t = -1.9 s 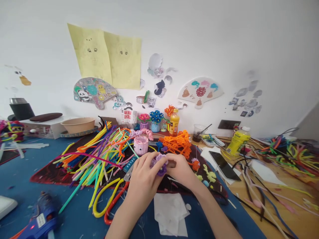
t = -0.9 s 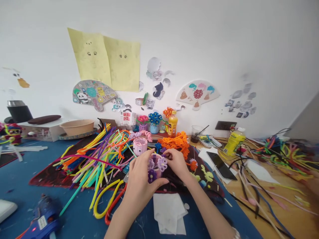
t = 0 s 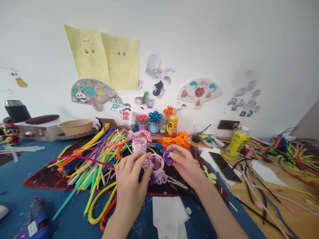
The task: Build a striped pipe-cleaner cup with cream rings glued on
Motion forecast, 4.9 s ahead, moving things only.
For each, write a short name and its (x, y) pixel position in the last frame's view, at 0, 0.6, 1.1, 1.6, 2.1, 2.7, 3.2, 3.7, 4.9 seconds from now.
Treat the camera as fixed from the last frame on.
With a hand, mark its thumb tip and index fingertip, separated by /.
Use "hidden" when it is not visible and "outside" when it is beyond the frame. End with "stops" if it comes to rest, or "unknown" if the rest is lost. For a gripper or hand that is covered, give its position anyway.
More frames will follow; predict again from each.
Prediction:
bunch of purple and lilac pipe-cleaner flowers: (157, 177) (157, 177) (157, 177) (157, 177) (157, 177) (157, 177) (153, 171) (154, 157) (156, 151)
dark purple pipe-cleaner flower: (168, 156) (164, 157) (168, 157) (174, 157) (186, 148) (184, 143) (161, 164) hidden hidden
left hand: (148, 165)/(150, 157) (145, 165)/(148, 167) (148, 167)/(155, 163) (150, 170)/(157, 168) (151, 170)/(156, 170) (138, 164)/(140, 165) (146, 178)/(150, 159) (151, 162)/(151, 156) (160, 165)/(157, 170)
right hand: (169, 154)/(167, 150) (156, 167)/(159, 157) (159, 162)/(162, 159) (168, 163)/(168, 173) (179, 151)/(176, 156) (176, 148)/(178, 149) (163, 170)/(156, 166) (156, 163)/(157, 158) (153, 155)/(159, 160)

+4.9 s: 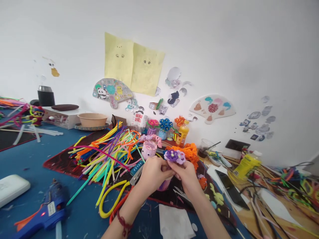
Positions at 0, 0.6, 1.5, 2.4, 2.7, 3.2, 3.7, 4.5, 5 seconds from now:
bunch of purple and lilac pipe-cleaner flowers: (174, 157) (165, 153) (161, 156) (164, 155) (165, 156) (166, 157) (161, 152) stops
left hand: (171, 172)/(168, 176) (165, 164)/(162, 175) (165, 165)/(164, 171) (163, 165)/(165, 169) (163, 165)/(168, 166) (165, 168)/(171, 167) (166, 162)/(165, 167) (164, 162)/(164, 167) (166, 160)/(166, 166)
right hand: (168, 161)/(172, 166) (189, 164)/(185, 162) (177, 166)/(175, 169) (167, 168)/(167, 166) (167, 167)/(166, 166) (167, 168)/(166, 166) (208, 160)/(203, 159) (205, 164)/(207, 166) (196, 144)/(195, 145)

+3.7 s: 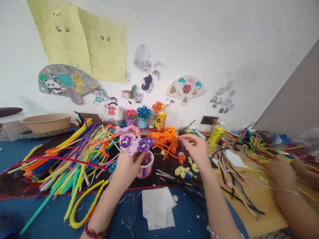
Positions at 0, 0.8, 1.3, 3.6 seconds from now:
bunch of purple and lilac pipe-cleaner flowers: (136, 144) (135, 143) (134, 144) (132, 151)
left hand: (142, 153)/(143, 158) (140, 153)/(141, 158) (141, 151)/(142, 157) (141, 150)/(145, 150)
right hand: (182, 141)/(178, 140) (181, 145)/(182, 146) (169, 129)/(168, 129) (144, 154)/(142, 156)

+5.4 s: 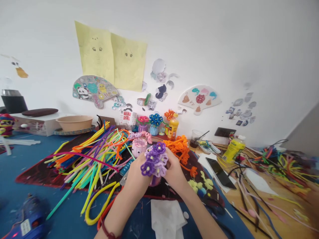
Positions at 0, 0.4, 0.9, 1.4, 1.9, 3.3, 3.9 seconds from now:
bunch of purple and lilac pipe-cleaner flowers: (155, 160) (161, 159) (166, 155) (163, 154) (170, 149) (169, 157) (164, 152)
right hand: (154, 165)/(151, 158) (158, 161)/(159, 159) (162, 158)/(166, 162) (165, 159)/(166, 160) (164, 153)/(165, 155) (160, 157)/(160, 151) (162, 157)/(161, 162)

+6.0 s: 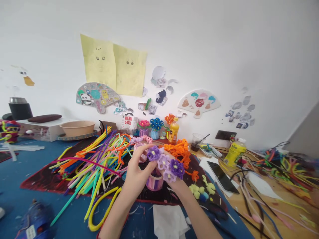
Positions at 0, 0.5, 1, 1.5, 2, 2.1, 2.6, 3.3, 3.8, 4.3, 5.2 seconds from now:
bunch of purple and lilac pipe-cleaner flowers: (166, 164) (176, 161) (170, 155) (170, 160) (170, 153) (166, 155) (166, 158) (176, 150) (187, 151) (180, 149) (179, 158)
left hand: (154, 160)/(154, 147) (151, 159)/(155, 150) (146, 153)/(144, 147) (149, 157)/(148, 148) (152, 158)/(151, 150) (153, 160)/(154, 151) (153, 161)/(154, 152) (158, 162)/(150, 179) (167, 178)/(159, 192) (161, 158)/(159, 156) (159, 163)/(163, 160)

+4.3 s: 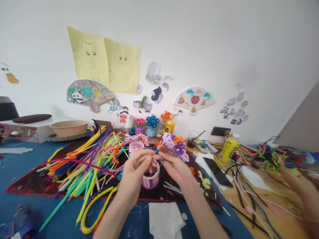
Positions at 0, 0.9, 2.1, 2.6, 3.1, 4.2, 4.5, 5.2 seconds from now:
bunch of purple and lilac pipe-cleaner flowers: (175, 147) (174, 157) (166, 188) (161, 185) (165, 169) (165, 167) (163, 168) (168, 154)
left hand: (155, 157)/(154, 155) (154, 163)/(157, 159) (164, 176)/(160, 181) (158, 162)/(159, 164) (143, 145)/(150, 151) (154, 155)/(153, 153) (155, 154)/(154, 152) (149, 150)/(152, 147)
right hand: (161, 153)/(162, 149) (161, 162)/(164, 148) (160, 183)/(156, 181) unknown

